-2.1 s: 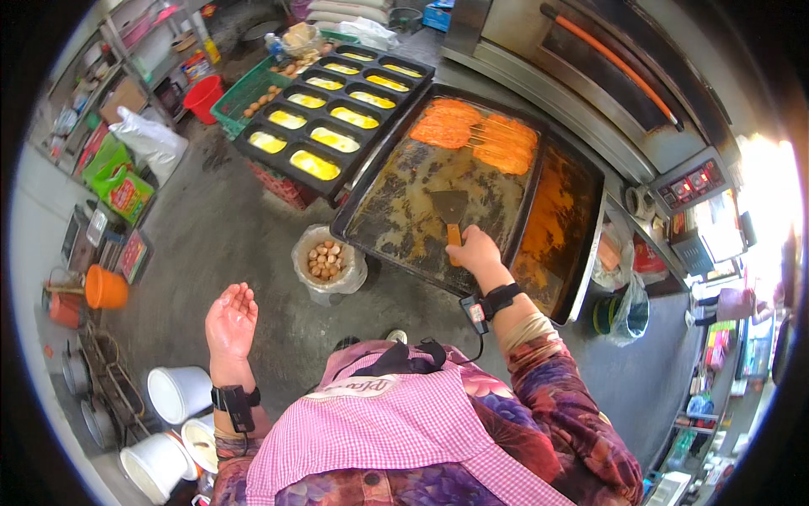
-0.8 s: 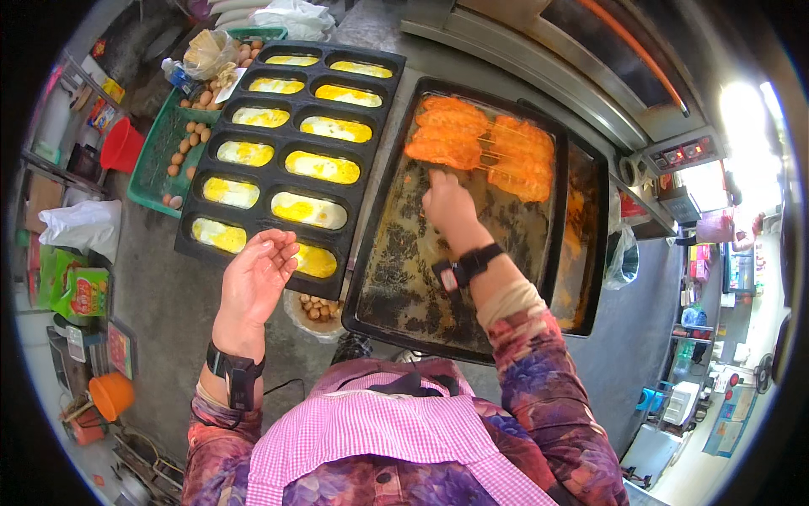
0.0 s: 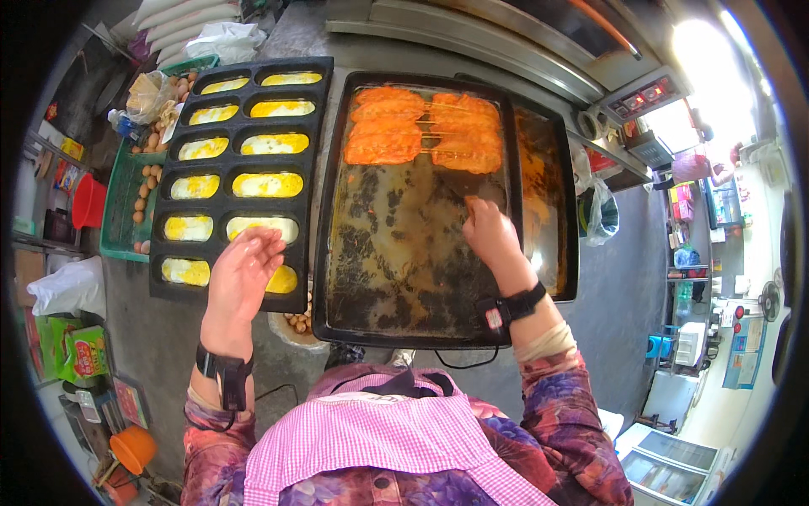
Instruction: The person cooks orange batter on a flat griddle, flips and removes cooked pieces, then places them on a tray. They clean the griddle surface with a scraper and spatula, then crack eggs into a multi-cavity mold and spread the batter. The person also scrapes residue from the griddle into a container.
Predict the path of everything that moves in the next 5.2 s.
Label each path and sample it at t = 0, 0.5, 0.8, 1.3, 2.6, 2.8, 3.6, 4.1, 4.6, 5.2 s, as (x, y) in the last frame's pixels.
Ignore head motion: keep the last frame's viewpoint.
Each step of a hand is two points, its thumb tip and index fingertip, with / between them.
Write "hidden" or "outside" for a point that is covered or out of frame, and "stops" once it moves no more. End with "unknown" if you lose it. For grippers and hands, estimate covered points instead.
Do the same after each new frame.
metal scraper with wooden handle: (465, 191) (465, 212) (498, 250) (509, 258) (504, 225) (459, 180) (438, 178) (445, 178) (437, 157) (423, 149)
bunch of orange meat skewers: (386, 125) (386, 125) (386, 125) (386, 125) (368, 111) (377, 117) (367, 115) (367, 108) (388, 108) (378, 109)
left hand: (256, 242)/(267, 231) (398, 170)/(392, 168) (412, 204)/(403, 196) (370, 255)/(359, 240) (410, 121)/(406, 119) (404, 112)/(399, 107) (412, 132)/(409, 125) (407, 122)/(405, 116) (393, 92)/(388, 86) (377, 58)/(373, 55)
right hand: (473, 212)/(476, 198) (480, 241)/(481, 229) (507, 285)/(507, 270) (525, 290)/(524, 278) (523, 257)/(519, 238) (480, 220)/(474, 198) (452, 216)/(449, 194) (463, 217)/(458, 195) (451, 196)/(447, 172) (432, 186)/(434, 169)

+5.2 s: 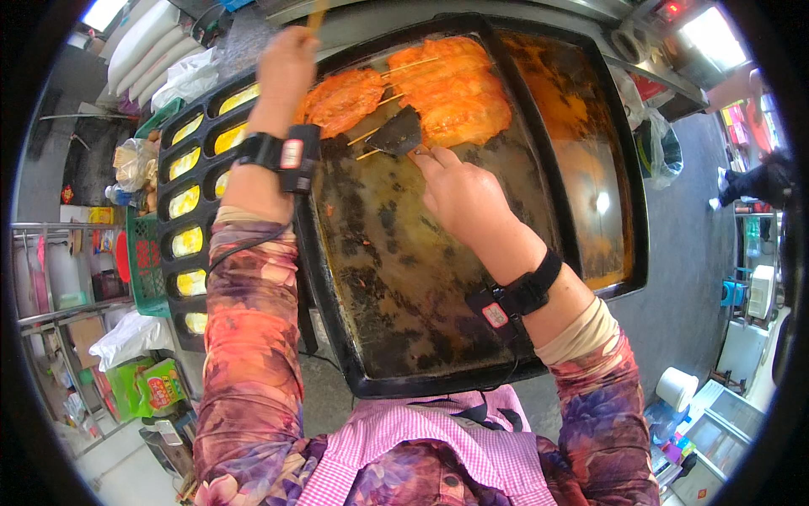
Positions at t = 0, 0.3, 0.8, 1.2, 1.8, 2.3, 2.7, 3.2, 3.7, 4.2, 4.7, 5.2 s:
metal scraper with wooden handle: (404, 140) (406, 136) (407, 139) (406, 126) (404, 127) (419, 125) (403, 121) (405, 127) (486, 156) (532, 260) (516, 204) (477, 172)
bunch of orange meat skewers: (339, 102) (324, 109) (322, 99) (354, 88) (338, 90) (310, 104) (347, 90) (303, 75) (358, 238) (397, 336) (401, 350) (401, 350)
left hand: (314, 42)/(310, 40) (390, 88)/(385, 84) (381, 76)/(376, 71) (363, 58)/(357, 53) (330, 23)/(323, 18) (378, 68)/(379, 63) (368, 54)/(364, 46) (291, 33)/(285, 31) (337, 252)/(348, 248) (404, 399)/(414, 391) (345, 386)/(357, 374) (217, 367)/(209, 355)
right hand: (430, 188)/(427, 164) (434, 185)/(429, 157) (440, 184)/(429, 158) (435, 172)/(430, 146) (436, 174)/(430, 150) (451, 174)/(440, 148) (440, 168)/(430, 141) (440, 173)/(429, 146) (533, 217)/(523, 183) (566, 301)/(561, 274) (535, 238)/(526, 215) (496, 192)/(488, 169)

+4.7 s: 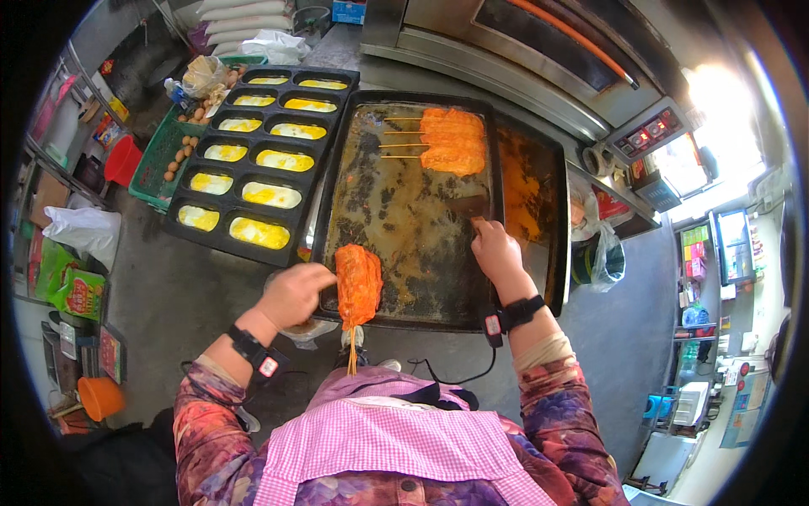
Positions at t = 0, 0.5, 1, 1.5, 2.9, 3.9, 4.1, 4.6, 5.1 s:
metal scraper with wooden handle: (473, 213) (454, 190) (452, 202) (462, 208) (472, 158) (472, 167) (471, 170) (461, 170) (465, 160)
small bunch of orange meat skewers: (453, 148) (453, 148) (453, 148) (453, 149) (453, 137) (454, 140) (448, 125) (452, 141) (448, 118)
left hand: (314, 289)/(330, 279) (207, 239)/(207, 225) (303, 209)/(306, 200) (397, 165)/(399, 159) (404, 147)/(405, 147) (404, 147)/(404, 148) (403, 140)/(402, 139) (404, 148)/(403, 146) (405, 130)/(403, 132)
right hand: (479, 237)/(477, 223) (462, 204)/(461, 192) (467, 219)/(463, 207) (479, 233)/(475, 220) (475, 183)/(478, 172) (479, 191)/(480, 182) (478, 195)/(480, 182) (469, 188)/(469, 175) (476, 178)/(474, 167)

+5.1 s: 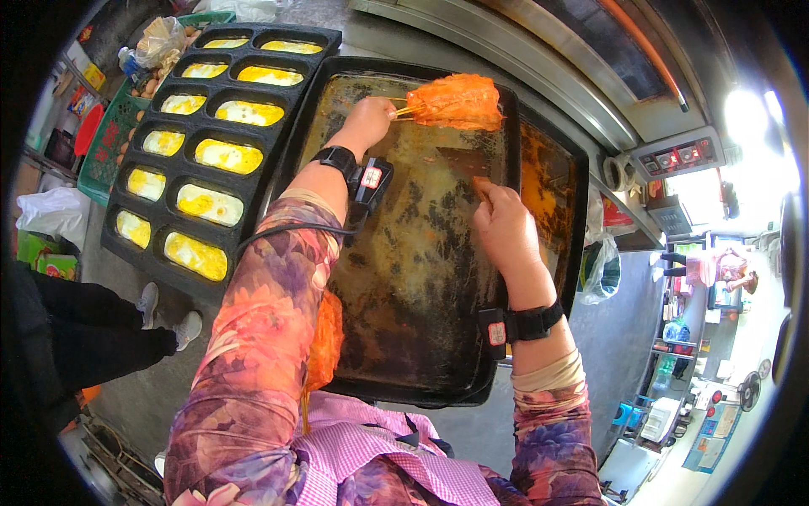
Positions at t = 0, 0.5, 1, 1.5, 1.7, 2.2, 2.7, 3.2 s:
metal scraper with wooden handle: (473, 172) (484, 154) (489, 186) (476, 304) (468, 315) (437, 325) (425, 317) (425, 317)
small bunch of orange meat skewers: (455, 102) (439, 82) (440, 86) (396, 246) (397, 246) (397, 244) (385, 218) (399, 247)
left hand: (394, 113)/(392, 114) (382, 107)/(384, 112) (360, 120)/(363, 124) (320, 255)/(318, 256) (322, 262)/(320, 262) (323, 260)/(321, 260) (316, 253)/(318, 260) (320, 243)/(322, 237)
right hand: (485, 202)/(485, 184) (497, 186)/(496, 168) (506, 230)/(504, 207) (511, 344)/(504, 322) (503, 360)/(495, 335) (456, 364)/(454, 341) (437, 363)/(438, 332) (441, 361)/(440, 335)

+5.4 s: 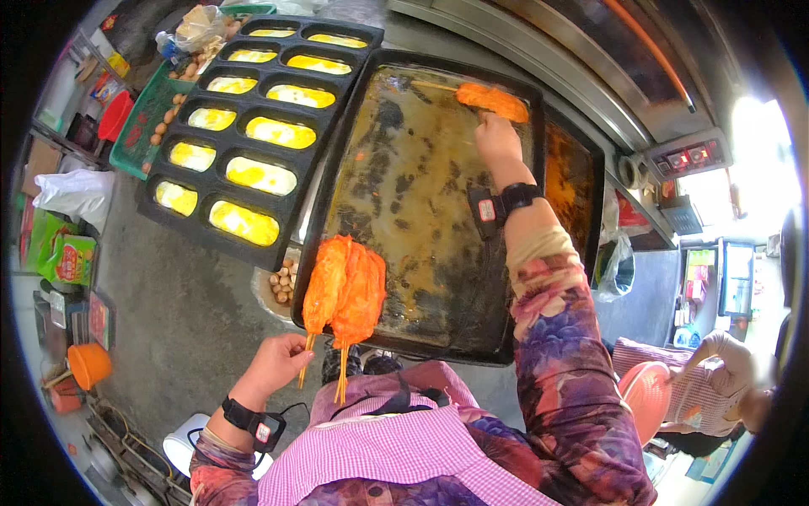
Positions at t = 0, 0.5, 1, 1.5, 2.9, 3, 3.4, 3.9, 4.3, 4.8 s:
metal scraper with wooden handle: (483, 116) (498, 139) (508, 129) (487, 141) (541, 274) (543, 284) (524, 326) (513, 322) (522, 325) (526, 334)
bunch of orange meat skewers: (360, 293) (360, 293) (360, 293) (360, 293) (360, 293) (360, 293) (360, 293) (356, 295) (348, 301) (401, 289)
small bunch of orange meat skewers: (327, 282) (325, 285) (326, 283) (328, 277) (318, 245) (317, 243) (317, 243) (325, 250) hidden hidden
single orange meat skewer: (492, 101) (490, 110) (486, 107) (483, 139) (462, 179) (448, 209) (409, 290) stops
left hand: (310, 355)/(309, 349) (310, 355)/(305, 351) (309, 354)/(306, 349) (311, 350)/(303, 346) (431, 241)/(429, 245) (415, 270)/(417, 274) (393, 372)/(386, 370) (344, 335)/(311, 316) (334, 320)/(327, 331) (392, 326)/(384, 331)
right hand: (479, 125)/(482, 116) (502, 153)/(504, 140) (525, 141)/(526, 136) (503, 163)/(500, 154) (564, 323)/(564, 303) (564, 330)/(564, 309) (548, 350)/(544, 331) (542, 351)/(537, 330) (546, 356)/(543, 332) (547, 363)/(544, 340)

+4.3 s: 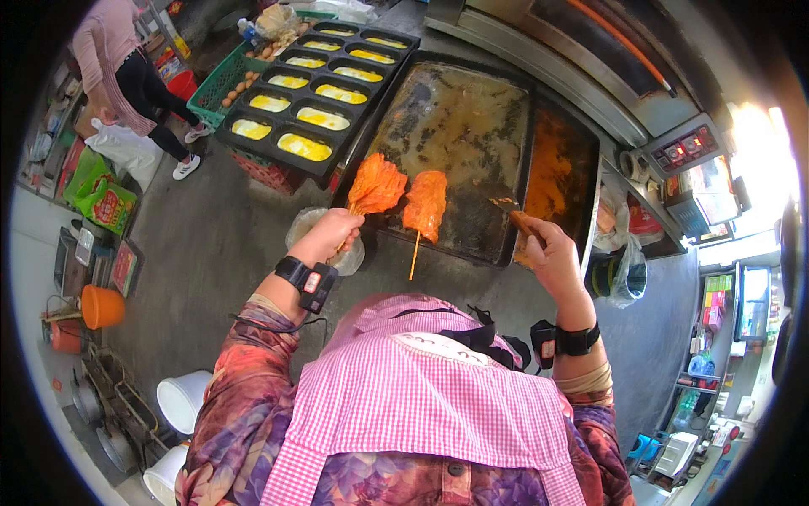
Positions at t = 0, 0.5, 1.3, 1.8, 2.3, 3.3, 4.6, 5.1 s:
metal scraper with wooden handle: (509, 210) (513, 216) (483, 210) (472, 213) hidden hidden hidden hidden
bunch of orange meat skewers: (378, 185) (419, 184) (410, 177) (417, 145) (587, 213) (707, 330) (738, 272) (740, 228)
single orange meat skewer: (426, 204) (426, 204) (427, 194) (431, 181) (560, 242) (685, 339) (728, 279) (732, 233)
left hand: (362, 220)/(355, 227) (409, 230)/(401, 237) (393, 223)/(388, 229) (381, 217)/(380, 220) (496, 269)/(495, 265) (675, 331)/(675, 331) (726, 276)/(725, 275) (733, 233)/(732, 232)
right hand: (533, 239)/(529, 221) (534, 245)/(530, 227) (495, 236)/(493, 218) (486, 252)/(481, 226) (596, 317)/(604, 300) (675, 414)/(680, 411) (730, 335)/(732, 333) (740, 285)/(741, 283)

